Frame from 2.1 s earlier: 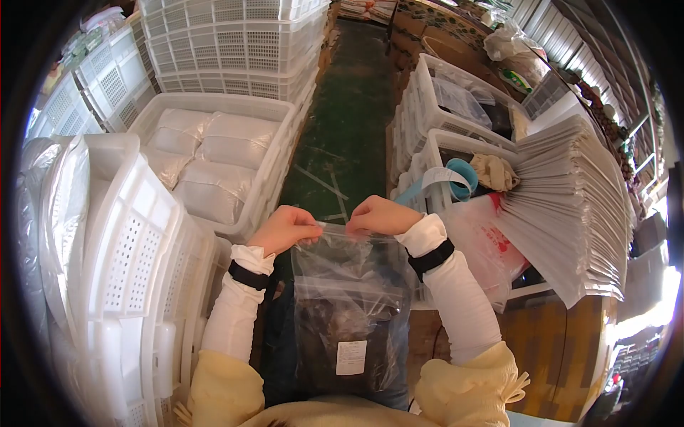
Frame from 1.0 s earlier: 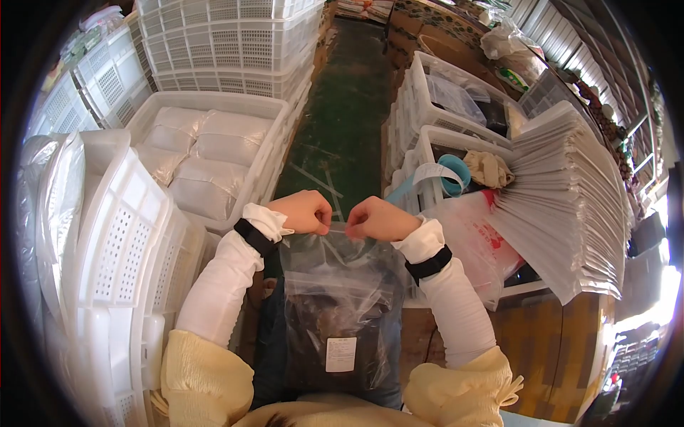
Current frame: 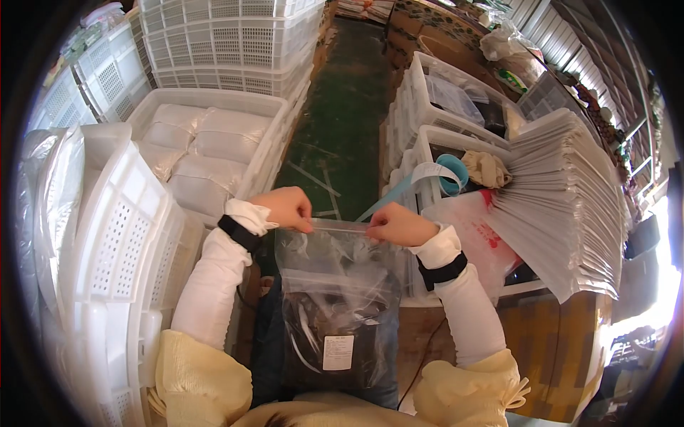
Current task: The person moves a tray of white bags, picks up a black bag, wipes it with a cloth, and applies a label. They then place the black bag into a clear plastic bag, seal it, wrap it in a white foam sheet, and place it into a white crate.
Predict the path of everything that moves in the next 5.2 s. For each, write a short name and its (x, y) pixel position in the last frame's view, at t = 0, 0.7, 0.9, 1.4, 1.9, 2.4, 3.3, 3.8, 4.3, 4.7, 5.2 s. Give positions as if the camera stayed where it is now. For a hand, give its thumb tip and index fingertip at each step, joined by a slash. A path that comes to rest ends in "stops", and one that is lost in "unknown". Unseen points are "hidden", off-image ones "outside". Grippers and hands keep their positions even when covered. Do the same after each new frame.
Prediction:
clear zip bag containing a labeled black bag: (338, 310) (335, 311) (334, 311) (336, 309) (337, 309) (337, 310) (335, 311) (336, 312) (337, 313) (337, 314) (337, 326)
left hand: (307, 231)/(300, 227) (285, 236)/(282, 239) (284, 235)/(282, 238) (293, 228)/(289, 231) (328, 234)/(321, 233) (330, 236)/(324, 232) (316, 231)/(312, 227) (302, 231)/(295, 228) (316, 234)/(310, 231) (292, 227)/(287, 227) (288, 264)/(292, 234)
right hand: (369, 235)/(373, 235) (389, 237)/(393, 231) (393, 238)/(396, 234) (373, 235)/(376, 232) (363, 238)/(368, 237) (344, 235)/(345, 232) (328, 234)/(333, 232) (338, 234)/(343, 232) (371, 240)/(376, 237) (406, 246)/(409, 243) (415, 284)/(407, 276)

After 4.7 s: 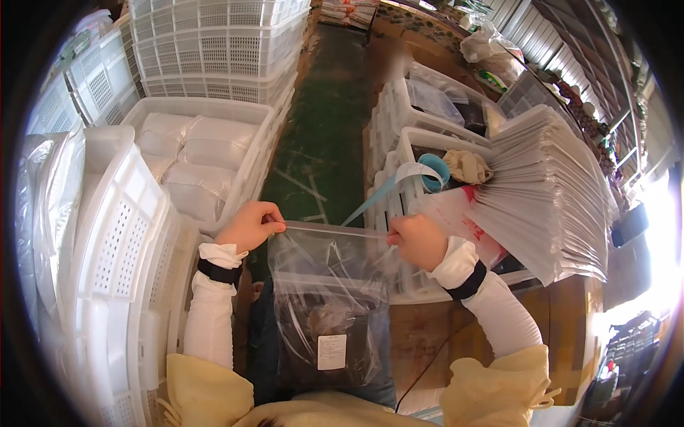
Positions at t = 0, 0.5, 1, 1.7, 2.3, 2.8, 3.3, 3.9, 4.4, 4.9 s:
clear zip bag containing a labeled black bag: (330, 310) (331, 319) (331, 346) (349, 328) (346, 331) (341, 344) (334, 351) (334, 349) (337, 344) (332, 344)
left hand: (282, 228)/(278, 227) (280, 261)/(283, 233) (289, 348)/(294, 329) (361, 341)/(368, 338) (334, 350)/(346, 332) (351, 335)/(357, 312) (347, 344)/(356, 320) (353, 377)/(356, 337) (343, 358)/(352, 329) (340, 362)/(356, 344)
right hand: (392, 241)/(395, 239) (403, 275)/(395, 268) (396, 353)/(387, 348) (387, 348)/(392, 342) (391, 346)/(390, 340) (379, 378)/(379, 371) (364, 377)/(360, 368) (346, 374)/(383, 327) (357, 329)/(353, 315) (379, 346)/(372, 336)

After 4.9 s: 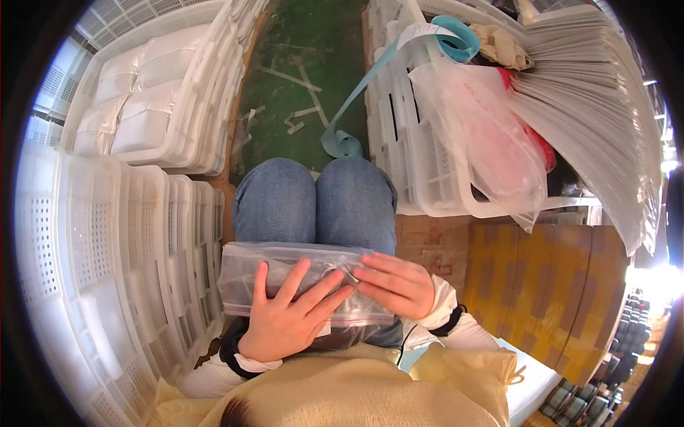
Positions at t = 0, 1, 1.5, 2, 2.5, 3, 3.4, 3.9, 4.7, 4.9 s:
clear zip bag containing a labeled black bag: (310, 290) (310, 295) (309, 295) (307, 295) (305, 299) (303, 299) (305, 300) (305, 304) (308, 310) (308, 310)
right hand: (377, 293)/(365, 281) (377, 315)/(374, 317) (363, 317)/(357, 314) (347, 315)/(344, 313) (352, 326)/(348, 325) (353, 334)/(347, 329) (348, 324)/(343, 321) (336, 328)/(331, 329) (376, 319)/(378, 325) (387, 317)/(380, 322)

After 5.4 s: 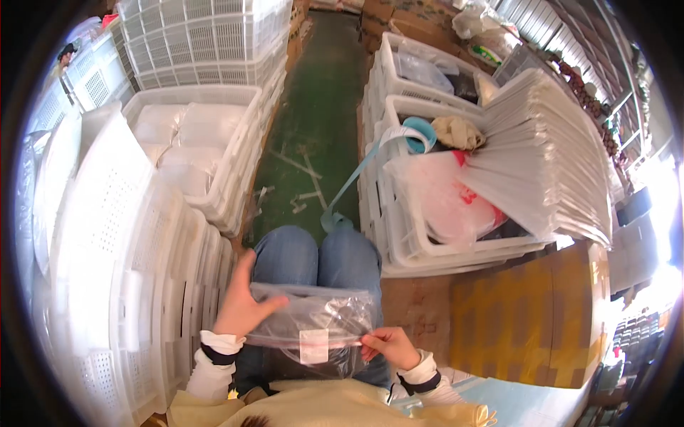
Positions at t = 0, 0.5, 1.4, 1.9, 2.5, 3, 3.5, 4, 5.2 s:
clear zip bag containing a labeled black bag: (312, 327) (314, 326) (329, 259) (328, 263) (325, 264) (345, 279) stops
white foam mailer pouch: hidden hidden hidden (529, 190) (561, 173) (533, 156) (545, 239) (528, 240) (557, 291)
left hand: (278, 300)/(248, 253) (291, 342)/(260, 283) (303, 249)/(286, 212) (308, 251)/(285, 215) (276, 260)/(242, 210) (350, 240)/(313, 144) (520, 219)/(538, 210) (489, 223)/(495, 212) (554, 241)/(561, 236)
right hand: (364, 337)/(362, 347) (338, 340)/(353, 285) (409, 183)/(422, 158) (517, 243)/(526, 230) (622, 182)/(628, 167) (635, 151)/(644, 144) (571, 270)/(594, 263) (562, 261)/(577, 260) (541, 314)/(551, 295)

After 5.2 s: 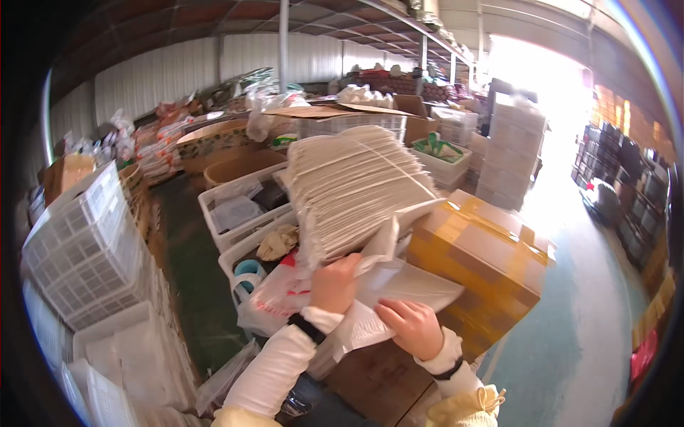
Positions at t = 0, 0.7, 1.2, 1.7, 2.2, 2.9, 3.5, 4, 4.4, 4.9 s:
clear zip bag containing a labeled black bag: (262, 386) (262, 386) (262, 386) (262, 386) (262, 386) (251, 400) (269, 407) (273, 413) (281, 413) outside
white foam mailer pouch: (390, 299) (378, 224) (261, 283) (226, 346) (171, 296) (195, 326) (219, 343) (215, 339) (200, 349) (219, 374)
left hand: (358, 272)/(361, 262) (225, 362)/(223, 339) (214, 337)/(213, 319) (173, 354)/(159, 344) (207, 355)/(161, 330) (193, 373)/(190, 369) (210, 391)/(204, 381) (203, 384)/(199, 376) (199, 381)/(186, 373) (225, 410)/(207, 397)
right hand: (393, 324)/(381, 310) (495, 290)/(490, 266) (318, 363)/(307, 330) (269, 320)/(264, 311) (195, 309)/(195, 299) (259, 399)/(255, 394) (257, 382)/(264, 377) (273, 391)/(268, 395) (291, 380)/(281, 390) (307, 399)/(297, 404)

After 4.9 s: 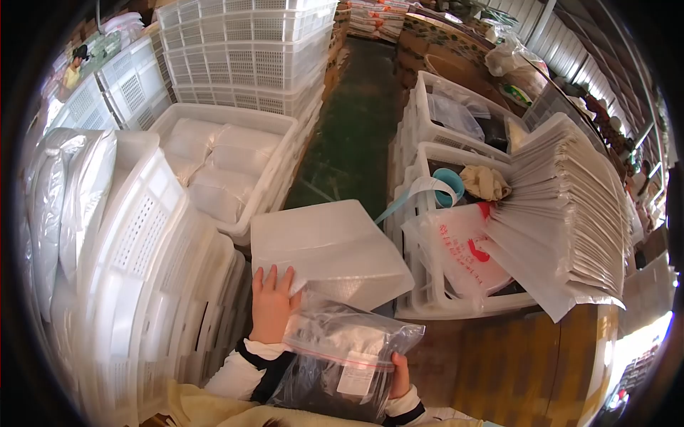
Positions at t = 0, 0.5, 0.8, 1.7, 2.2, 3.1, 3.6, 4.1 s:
clear zip bag containing a labeled black bag: (344, 361) (355, 351) (350, 338) (339, 334) (345, 330) (368, 333) hidden hidden
white foam mailer pouch: (329, 256) (313, 274) (309, 268) (311, 256) (315, 250) (321, 256) (350, 215) (372, 275)
left hand: (298, 296)/(292, 270) (283, 342)/(289, 314) (273, 332)/(260, 312) (271, 310)/(258, 288) (269, 310)/(269, 297) (300, 294)/(299, 273) (281, 327)/(282, 266) (163, 306)/(234, 240)
right hand: (393, 354)/(373, 345) (406, 345)/(384, 333) (399, 331)/(376, 321) (379, 337)/(358, 325) (376, 339)/(361, 323) (358, 337)/(354, 320) (388, 300)/(373, 275) (362, 334)/(344, 313)

